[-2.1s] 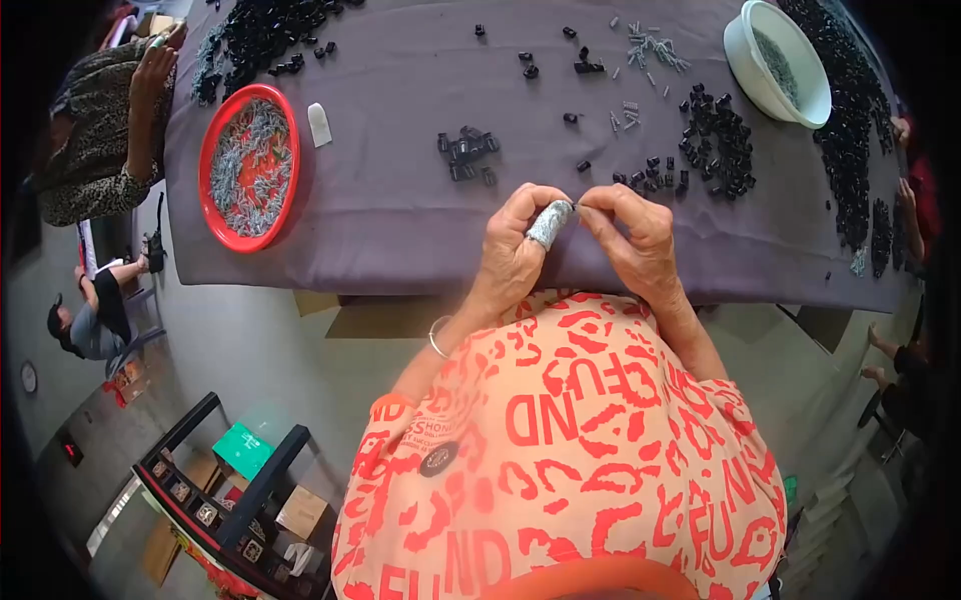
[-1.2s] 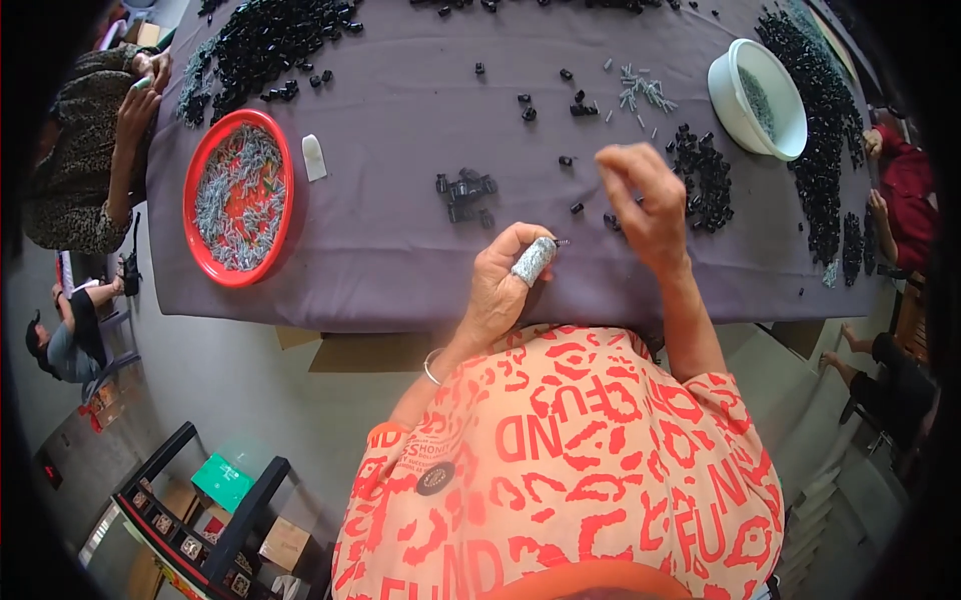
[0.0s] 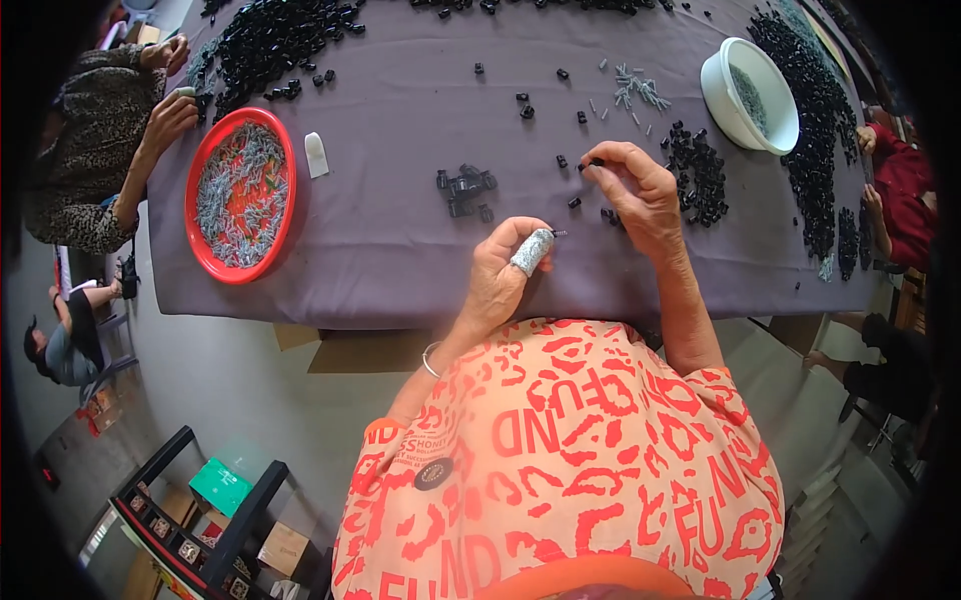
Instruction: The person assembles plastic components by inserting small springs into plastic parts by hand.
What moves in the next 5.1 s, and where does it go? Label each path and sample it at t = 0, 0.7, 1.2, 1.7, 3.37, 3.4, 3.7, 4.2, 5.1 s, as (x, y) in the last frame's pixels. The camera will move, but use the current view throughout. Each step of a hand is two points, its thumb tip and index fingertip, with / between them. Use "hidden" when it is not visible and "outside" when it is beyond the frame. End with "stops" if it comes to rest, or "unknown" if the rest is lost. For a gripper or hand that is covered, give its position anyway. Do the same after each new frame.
small black plastic part: (553, 232) (559, 230) (578, 243) (577, 246) hidden hidden hidden hidden hidden
small black plastic part: (596, 162) (607, 215) (602, 241) (585, 245) hidden hidden hidden hidden hidden
small grey spring: (562, 232) (567, 229) (586, 241) hidden hidden hidden hidden hidden hidden
left hand: (545, 241)/(548, 236) (551, 238)/(554, 230) (568, 252)/(569, 244) (566, 255)/(568, 248) (565, 226)/(563, 229) (564, 226)/(561, 229) (538, 253)/(543, 232) (547, 247)/(541, 236) (546, 241)/(545, 229)
right hand: (595, 171)/(592, 155) (607, 221)/(605, 195) (605, 251)/(608, 237) (593, 254)/(596, 240) (576, 235)/(568, 206) (577, 235)/(568, 206) (517, 271)/(507, 225) (511, 275)/(500, 217) (509, 266)/(502, 211)

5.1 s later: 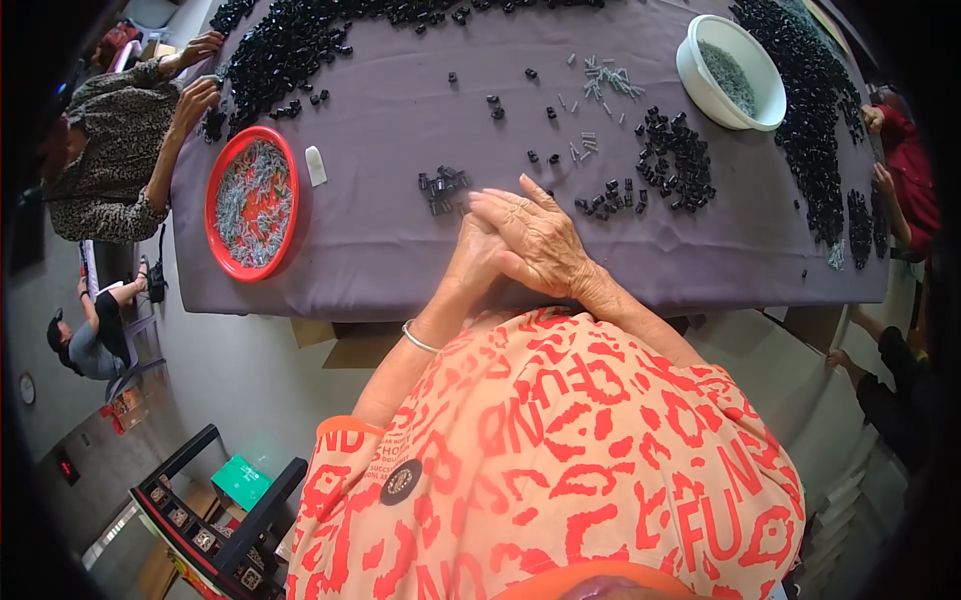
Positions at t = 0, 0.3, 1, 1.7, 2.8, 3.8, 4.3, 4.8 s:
small black plastic part: (533, 156) (533, 156) (533, 156) (533, 156) (547, 215) (540, 220) (534, 218) (529, 216)
left hand: (529, 236)/(528, 225) (533, 224)/(540, 218) (536, 166)/(536, 143) (509, 163)/(506, 144) (537, 217)/(542, 204) (529, 222)/(524, 203) unknown
right hand: (487, 259)/(480, 209) (522, 231)/(519, 194) (603, 159)/(608, 158) (607, 198)/(610, 193) (561, 217)/(560, 208) (552, 220)/(551, 212) (552, 220)/(551, 212) (576, 180)/(577, 160)

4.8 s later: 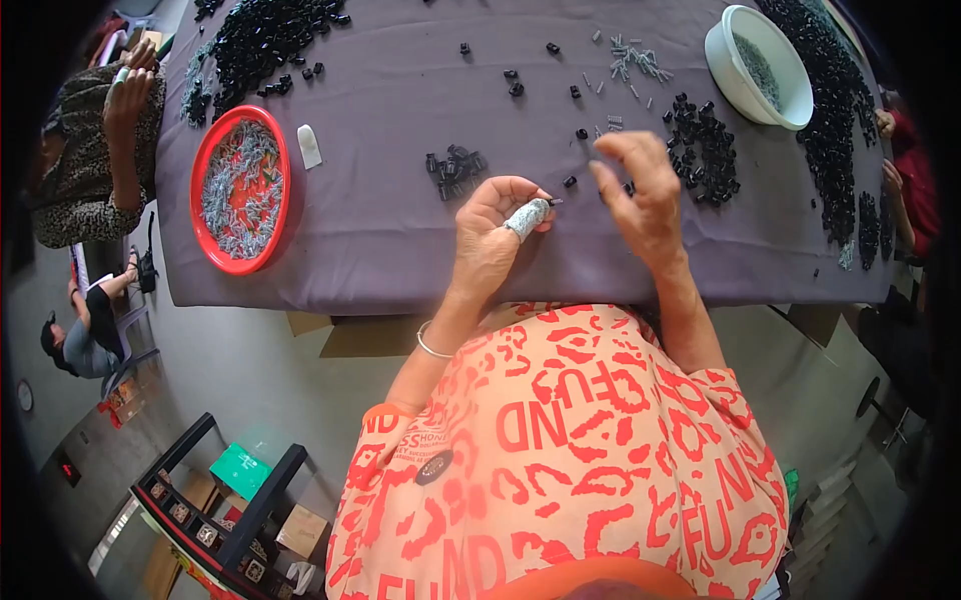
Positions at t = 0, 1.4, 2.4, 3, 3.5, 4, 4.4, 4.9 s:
small black plastic part: (550, 202) (576, 210) (571, 214) hidden hidden hidden hidden hidden
small black plastic part: (581, 133) (609, 210) (579, 213) hidden hidden hidden hidden hidden
small grey spring: (557, 201) (584, 211) hidden hidden hidden hidden hidden hidden
left hand: (540, 204)/(533, 187) (565, 218)/(556, 196) (566, 223)/(561, 205) (537, 210)/(545, 193) (555, 209)/(559, 201) (560, 205)/(560, 202) (535, 221)/(534, 188) (538, 217)/(527, 179)
right hand: (600, 165)/(603, 144) (613, 217)/(610, 197) (586, 219)/(585, 208) (571, 209)/(561, 190) (574, 213)/(561, 183) (578, 219)/(557, 183) (491, 241)/(474, 189) (494, 237)/(475, 180)

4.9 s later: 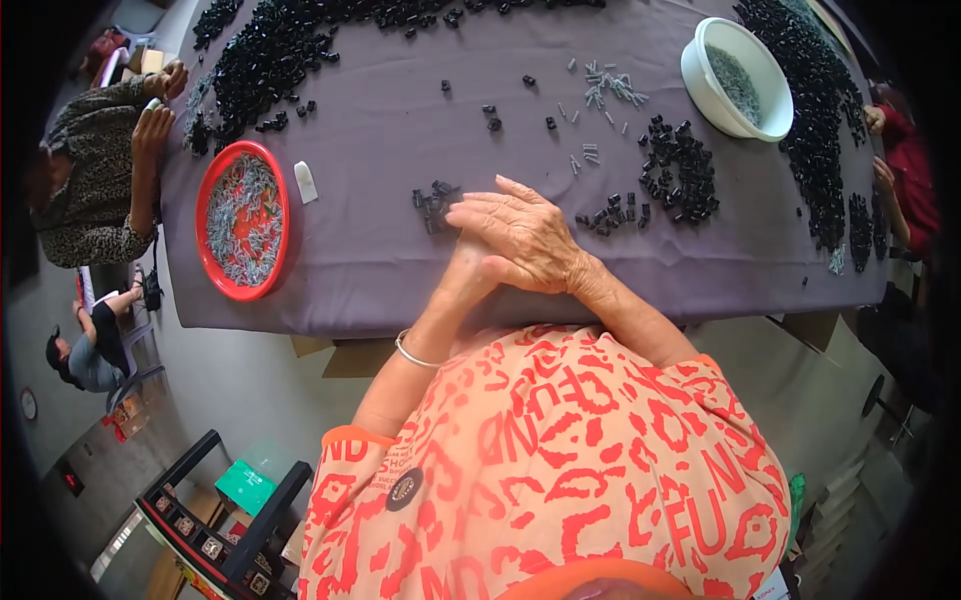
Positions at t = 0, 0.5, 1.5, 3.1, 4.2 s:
small black plastic part: (548, 210) (548, 210) (548, 210) (547, 226) (539, 229)
left hand: (520, 244)/(510, 208) (518, 257)/(517, 222) (464, 206)/(459, 184) (528, 226)/(535, 213) (526, 228)/(529, 222)
right hand: (475, 269)/(458, 214) (476, 272)/(461, 223) (596, 161)/(604, 162) unknown

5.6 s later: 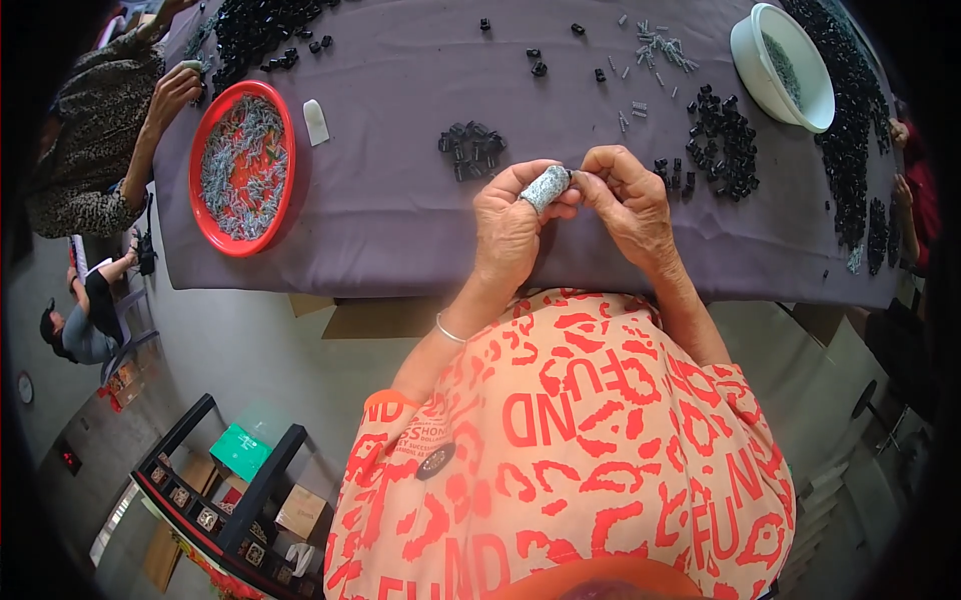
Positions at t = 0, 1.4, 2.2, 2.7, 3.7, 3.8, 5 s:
small black plastic part: (578, 28) (578, 28) (578, 28) (578, 28) (578, 28) (580, 30) (585, 142)
right hand: (578, 179)/(581, 168) (574, 174)/(577, 165) (577, 183)/(585, 176) (581, 184)/(581, 176) (595, 48)/(592, 32) (591, 35)/(589, 19) (576, 89)/(564, 71)

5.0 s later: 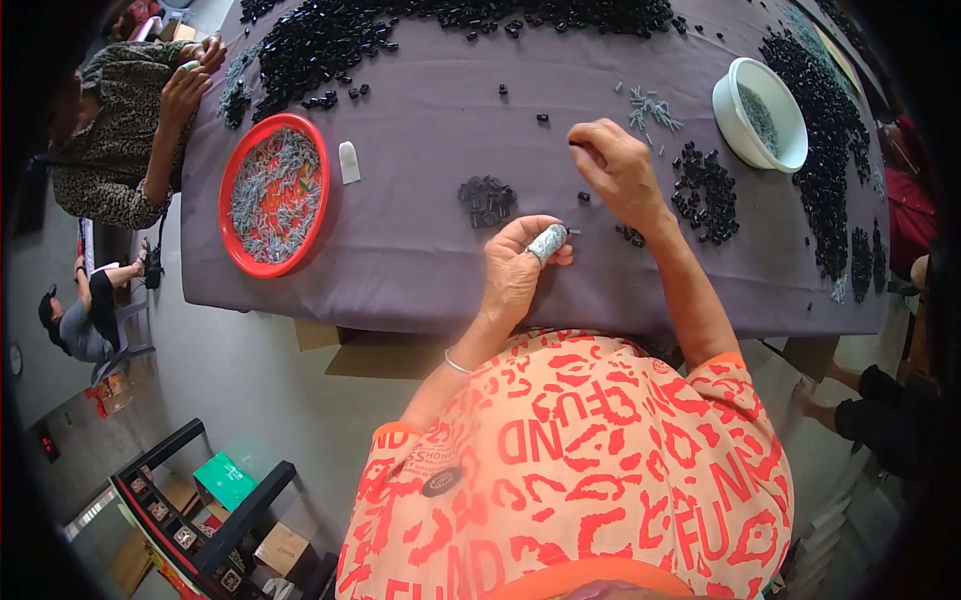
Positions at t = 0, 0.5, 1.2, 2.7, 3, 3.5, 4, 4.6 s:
small black plastic part: hidden (624, 218) (605, 238) (584, 237) (575, 233) (575, 231) (579, 234) hidden
right hand: (577, 149)/(568, 134) (627, 217)/(617, 202) (615, 240)/(607, 217) (596, 244)/(590, 230) (584, 242)/(582, 231) (581, 236)/(579, 226) (588, 238)/(588, 228) (583, 239)/(574, 221)

